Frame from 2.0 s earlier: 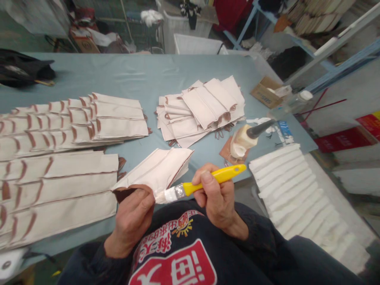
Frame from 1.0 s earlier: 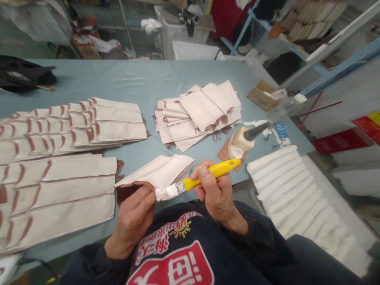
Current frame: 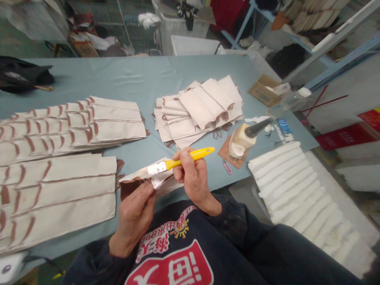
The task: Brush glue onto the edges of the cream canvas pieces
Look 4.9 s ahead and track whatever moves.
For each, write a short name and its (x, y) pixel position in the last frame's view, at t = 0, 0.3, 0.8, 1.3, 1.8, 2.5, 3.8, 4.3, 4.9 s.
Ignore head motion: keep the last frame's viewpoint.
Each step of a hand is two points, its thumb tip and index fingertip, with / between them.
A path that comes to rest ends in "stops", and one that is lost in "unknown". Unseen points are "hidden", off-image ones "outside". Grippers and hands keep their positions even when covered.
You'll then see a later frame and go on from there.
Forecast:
yellow-handled glue brush: (177, 162) (197, 157) (193, 166) (198, 168) (190, 151) (189, 176) (195, 156) (197, 166) (189, 170)
bundle of cream canvas pieces: (156, 179) (171, 188) (167, 191) (166, 193) (164, 185) (154, 190) (160, 178) (170, 182) (168, 187)
left hand: (152, 192)/(161, 187) (151, 180)/(150, 174) (152, 184)/(150, 176) (149, 185)/(147, 178) (139, 182)/(147, 181) (144, 198)/(150, 205) (153, 181)/(159, 186) (158, 181)/(167, 181) (158, 183)/(164, 183)
right hand: (185, 149)/(176, 162) (207, 144)/(196, 156) (190, 161)/(180, 166) (192, 166)/(184, 164) (186, 149)/(181, 151) (197, 159)/(187, 174) (198, 148)/(189, 163) (187, 164)/(180, 166) (180, 171)/(172, 177)

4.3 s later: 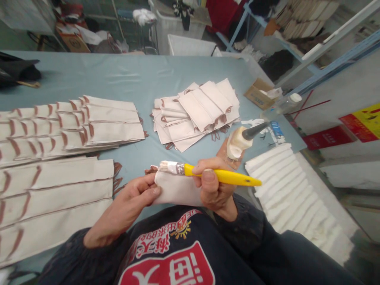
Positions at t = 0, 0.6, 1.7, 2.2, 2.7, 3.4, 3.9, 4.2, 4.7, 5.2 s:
yellow-handled glue brush: (207, 173) (198, 178) (229, 172) (213, 189) (203, 192) (197, 173) (212, 159) (192, 155) (180, 166) (189, 158)
bundle of cream canvas pieces: (177, 188) (175, 194) (168, 181) (160, 172) (160, 170) (163, 166) (160, 169) (161, 175) (149, 178) (150, 160)
left hand: (166, 189)/(173, 188) (166, 190)/(170, 189) (154, 190)/(159, 195) (153, 196)/(158, 209) (152, 194)/(156, 208) (154, 191)/(159, 201) (151, 184)/(155, 194) (147, 186)/(158, 185) (129, 181)/(142, 184) (109, 174)/(119, 176)
right hand: (198, 172)/(188, 173) (190, 179)/(182, 184) (229, 170)/(213, 174) (202, 184)/(192, 190) (196, 187)/(186, 193) (205, 161)/(194, 175) (218, 152)/(207, 157) (183, 163)/(178, 157) (171, 169)/(168, 170) (180, 161)/(175, 161)

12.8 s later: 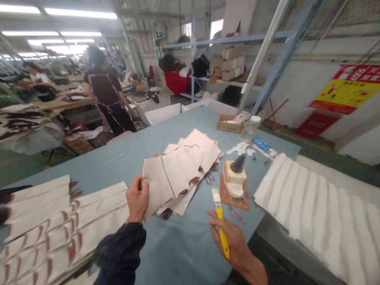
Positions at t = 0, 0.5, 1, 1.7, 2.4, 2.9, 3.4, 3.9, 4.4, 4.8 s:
yellow-handled glue brush: (221, 222) (174, 195) (207, 208) (215, 284) outside outside outside outside hidden outside
bundle of cream canvas pieces: (169, 177) (148, 242) (159, 253) (166, 284) outside outside outside outside outside outside
left hand: (146, 181)/(148, 178) (134, 225)/(141, 216) (112, 284)/(129, 268) (127, 283)/(135, 273) outside outside outside outside outside outside
right hand: (214, 228)/(210, 225) (157, 204)/(165, 198) (188, 201)/(191, 198) outside/(197, 277) outside outside outside outside unknown

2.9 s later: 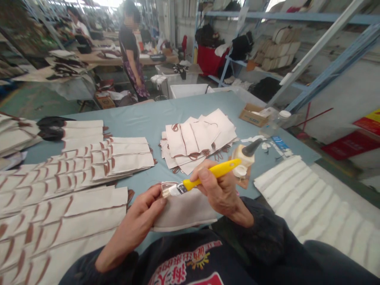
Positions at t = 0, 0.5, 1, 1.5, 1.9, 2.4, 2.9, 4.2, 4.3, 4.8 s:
yellow-handled glue brush: (201, 178) (193, 183) (215, 177) (207, 232) (210, 221) (199, 181) (200, 181) (190, 168) (195, 164) (209, 200)
bundle of cream canvas pieces: (184, 209) (185, 214) (187, 209) (170, 190) (174, 191) (175, 186) (176, 188) (189, 206) (190, 207) (187, 210)
left hand: (170, 197)/(178, 190) (171, 201)/(179, 189) (169, 204)/(176, 203) (164, 212)/(173, 212) (165, 210)/(173, 212) (166, 207)/(172, 210) (167, 208)/(173, 215) (173, 204)/(175, 202) (176, 202)/(177, 198) (179, 202)/(181, 193)
right hand: (196, 168)/(190, 181) (189, 177)/(183, 186) (210, 174)/(199, 181) (193, 238)/(191, 234) (193, 233)/(189, 231) (206, 164)/(199, 182) (202, 164)/(196, 180) (199, 150)/(190, 167) (205, 150)/(195, 165) (193, 209)/(195, 212)

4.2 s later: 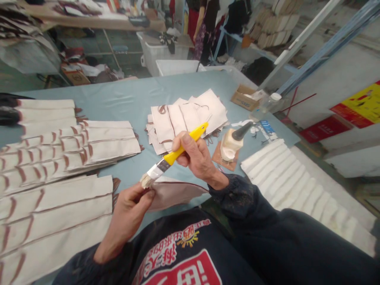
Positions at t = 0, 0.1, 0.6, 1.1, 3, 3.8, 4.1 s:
yellow-handled glue brush: (174, 155) (180, 150) (196, 189) (193, 168) hidden (167, 158) (182, 164)
bundle of cream canvas pieces: (176, 194) (176, 195) (173, 199) (171, 193) (165, 183) (169, 190) (165, 196)
left hand: (158, 194)/(161, 191) (161, 192)/(163, 187) (163, 192)/(167, 182) (161, 190)/(163, 181) (154, 201)/(156, 213) (156, 194)/(160, 195) (152, 184)/(158, 182)
right hand: (183, 132)/(175, 153) (191, 132)/(180, 151) (178, 200)/(181, 202) (183, 171)/(176, 169) unknown

